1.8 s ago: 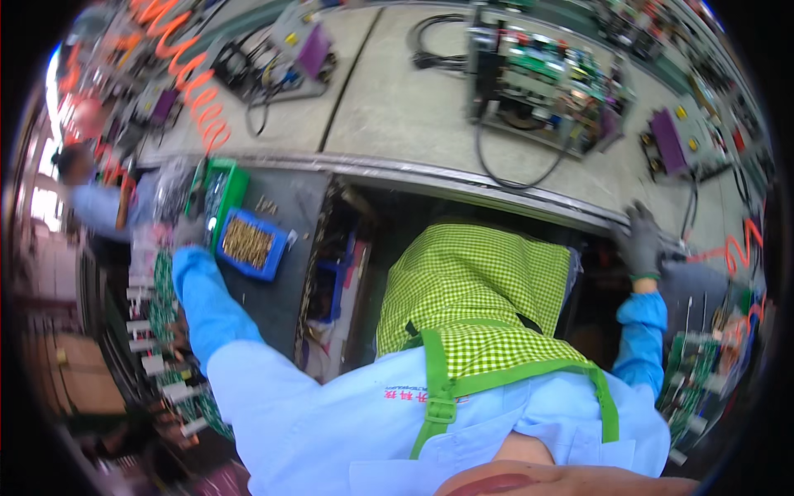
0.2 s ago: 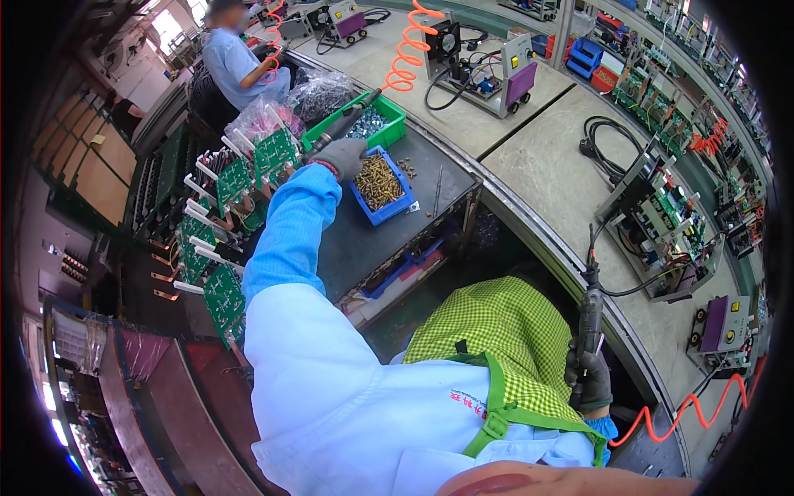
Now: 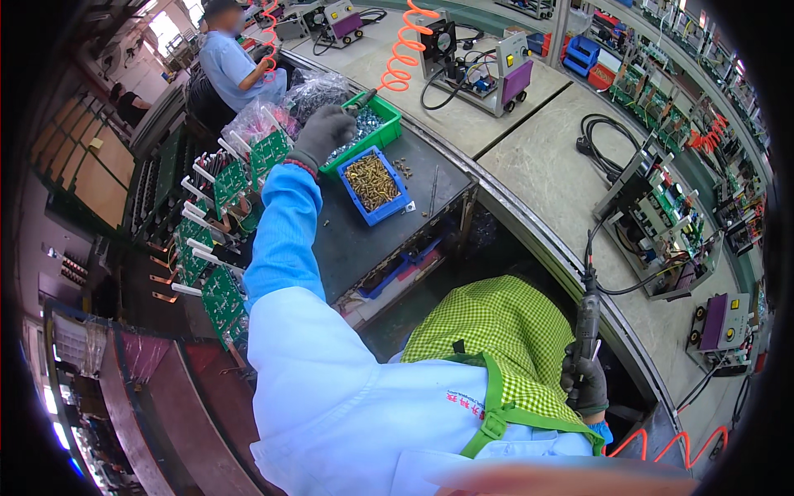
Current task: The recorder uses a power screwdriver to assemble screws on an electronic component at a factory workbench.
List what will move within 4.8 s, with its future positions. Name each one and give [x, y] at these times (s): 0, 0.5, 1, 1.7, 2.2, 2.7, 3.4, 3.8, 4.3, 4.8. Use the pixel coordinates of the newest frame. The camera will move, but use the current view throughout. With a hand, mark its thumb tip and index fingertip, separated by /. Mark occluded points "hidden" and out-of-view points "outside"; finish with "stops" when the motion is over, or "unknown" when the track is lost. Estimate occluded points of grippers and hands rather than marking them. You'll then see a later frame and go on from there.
gray straight pneumatic screwdriver: [587, 330] [582, 333] [592, 332] [565, 333] [573, 308] [574, 302] [554, 277] [554, 271] [613, 374] [670, 358]
left hand: [351, 125]/[353, 124] [480, 115]/[488, 125] [607, 206]/[606, 225] [596, 233]/[592, 252] [604, 240]/[595, 246] [598, 222]/[606, 216] [606, 197]/[620, 216] [605, 196]/[621, 213] [573, 213]/[603, 214] [352, 120]/[346, 97]
right hand: [581, 363]/[570, 350] [576, 365]/[566, 350] [578, 364]/[574, 348] [553, 356]/[549, 354] [564, 318]/[558, 322] [571, 308]/[561, 312] [556, 276]/[542, 278] [558, 269]/[543, 273] [606, 403]/[617, 386] [668, 382]/[679, 364]

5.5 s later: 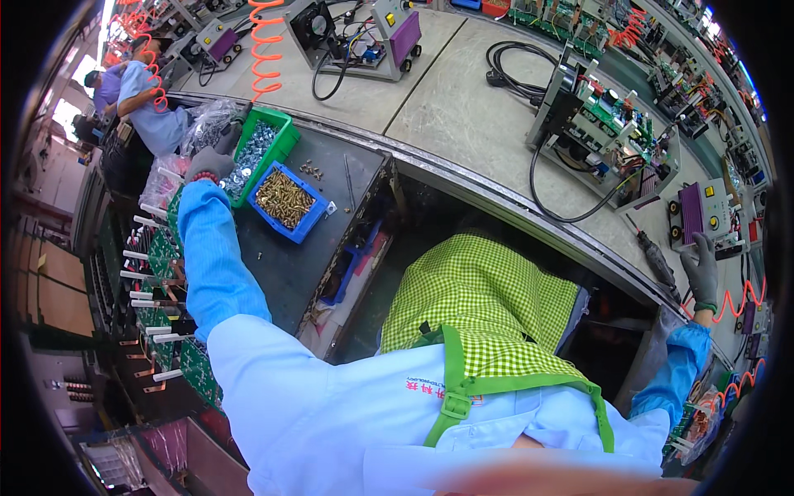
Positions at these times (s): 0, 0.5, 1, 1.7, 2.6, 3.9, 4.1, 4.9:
black and green right-angle pneumatic wrench: [221, 149] [497, 154] [584, 260] [578, 246] [586, 233] [581, 242] [587, 240] [589, 228]
left hand: [224, 160]/[214, 157] [507, 195]/[507, 152] [578, 276]/[598, 257] [589, 254]/[587, 249] [599, 243]/[593, 238] [599, 254]/[591, 242] [601, 253]/[596, 245] [602, 242]/[595, 241]
right hand: [686, 257]/[695, 235] [570, 192]/[580, 120] [572, 281]/[584, 248] [624, 174]/[629, 179] [624, 180]/[635, 183] stops

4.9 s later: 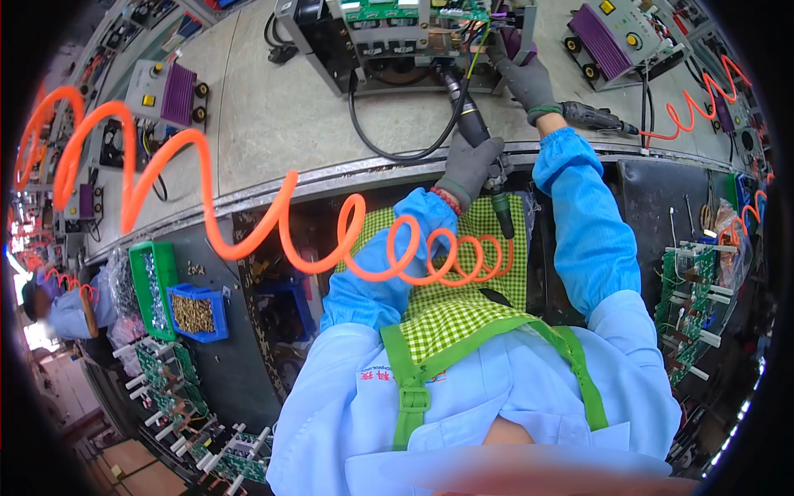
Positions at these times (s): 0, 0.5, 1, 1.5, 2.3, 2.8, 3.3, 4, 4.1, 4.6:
black and green right-angle pneumatic wrench: [476, 134] [475, 138] [467, 156] [466, 147] [433, 209] [291, 80] [237, 55] [293, 200] [321, 202] [283, 147]
open welder chassis with green circuit board: [412, 33] [412, 33] [412, 33] [412, 33] [407, 20] [401, 28] [396, 37] [327, 64] [327, 64] [366, 34]
left hand: [498, 142]/[492, 144] [496, 144]/[492, 150] [477, 143]/[473, 141] [478, 137]/[472, 137] [457, 203]/[448, 190] [291, 63]/[304, 60] [241, 38]/[255, 35] [308, 200]/[297, 173] [326, 195]/[322, 174] [286, 137]/[295, 129]
right hand: [490, 54]/[504, 45] [487, 56]/[505, 46] [474, 59]/[489, 53] [472, 54]/[494, 49] [477, 64]/[487, 52] outside/[483, 3] [478, 110]/[480, 74] [415, 31]/[420, 19] [403, 4]/outside [458, 34]/[460, 32]

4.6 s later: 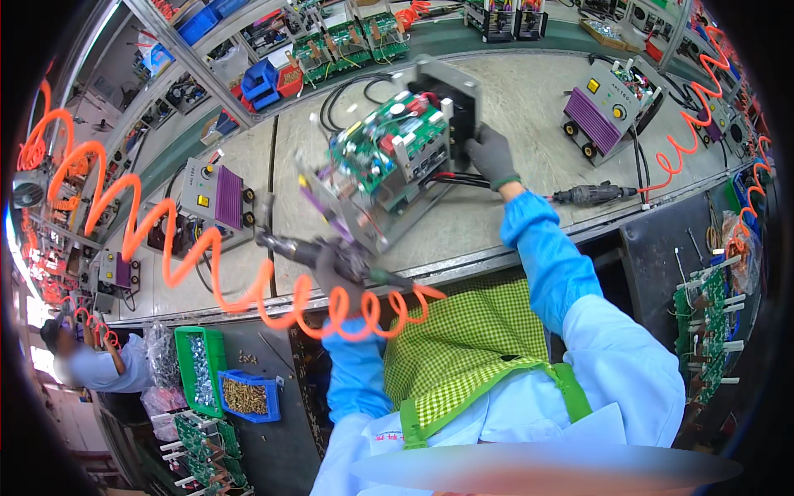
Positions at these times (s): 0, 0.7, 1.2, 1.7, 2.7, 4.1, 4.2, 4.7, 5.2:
black and green right-angle pneumatic wrench: [329, 259] [367, 284] [413, 291] [436, 259] [412, 253] [410, 251] [410, 250] [407, 250] [423, 249]
open welder chassis with green circuit board: [391, 155] [417, 153] stops
left hand: [332, 250]/[338, 243] [393, 280]/[374, 263] [425, 272]/[417, 268] [349, 233]/[324, 217] [376, 211]/[353, 193] [391, 221]/[362, 192] [392, 221]/[363, 191] [384, 215]/[355, 190] [383, 217]/[357, 194]
right hand: [466, 142]/[467, 138] [402, 340]/[393, 276] [430, 335]/[420, 319] [420, 278]/[422, 272] [396, 268]/[406, 255] [392, 264]/[403, 254] [392, 263]/[404, 253] [392, 262]/[400, 253] [412, 259]/[415, 253]

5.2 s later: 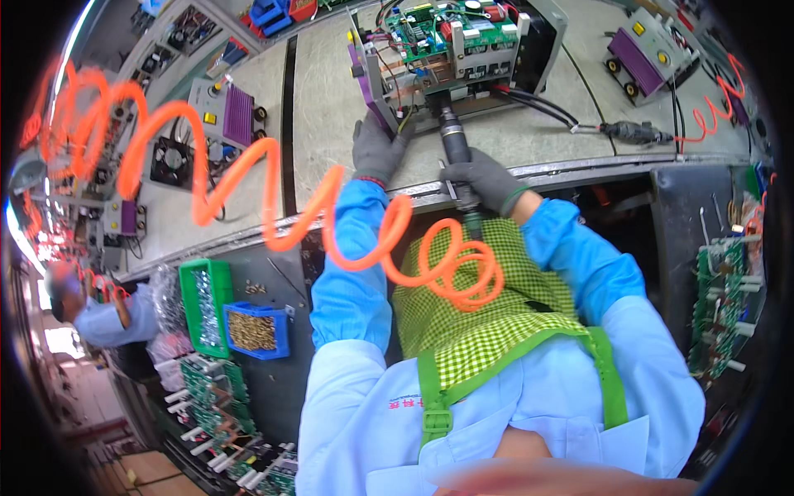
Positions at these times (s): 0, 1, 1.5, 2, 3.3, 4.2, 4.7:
black and green right-angle pneumatic wrench: [458, 159] [471, 163] [468, 166] [469, 168] [473, 165] [469, 169] [479, 173]
left hand: [414, 125]/[386, 102] [430, 139]/[393, 111] [493, 193]/[492, 191] [490, 190]/[488, 195] [424, 130]/[391, 107] [426, 131]/[395, 108] [430, 131]/[397, 107]
right hand: [446, 168]/[448, 164] [464, 175]/[464, 177] [488, 192]/[494, 199] [493, 197]/[492, 178] [459, 163]/[454, 163] [457, 161]/[455, 165] [466, 169]/[465, 166]

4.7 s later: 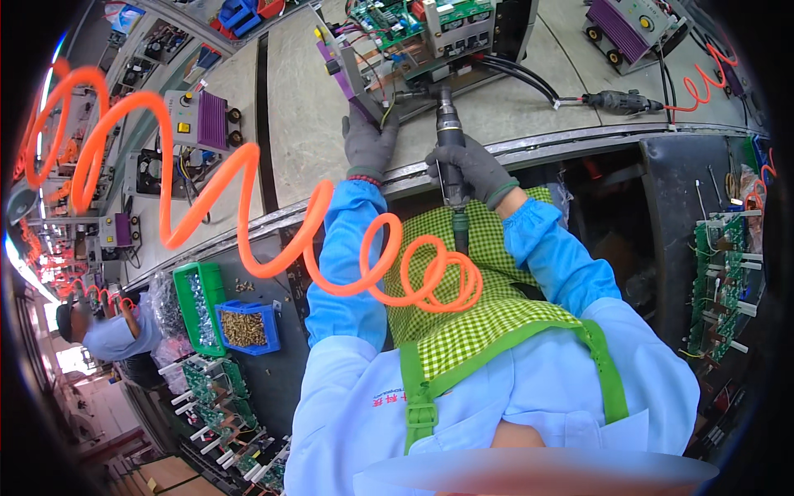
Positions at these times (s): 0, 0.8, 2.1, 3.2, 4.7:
black and green right-angle pneumatic wrench: [452, 155] [477, 194] [472, 183] [439, 153] [432, 154]
left hand: [400, 117]/[366, 97] [453, 147]/[459, 153] [470, 163]/[476, 162] [391, 117]/[359, 99] [405, 121]/[379, 95]
right hand: [437, 152]/[437, 149] [466, 192]/[457, 192] [461, 198]/[446, 189] [421, 166]/[429, 152] [416, 166]/[423, 162]

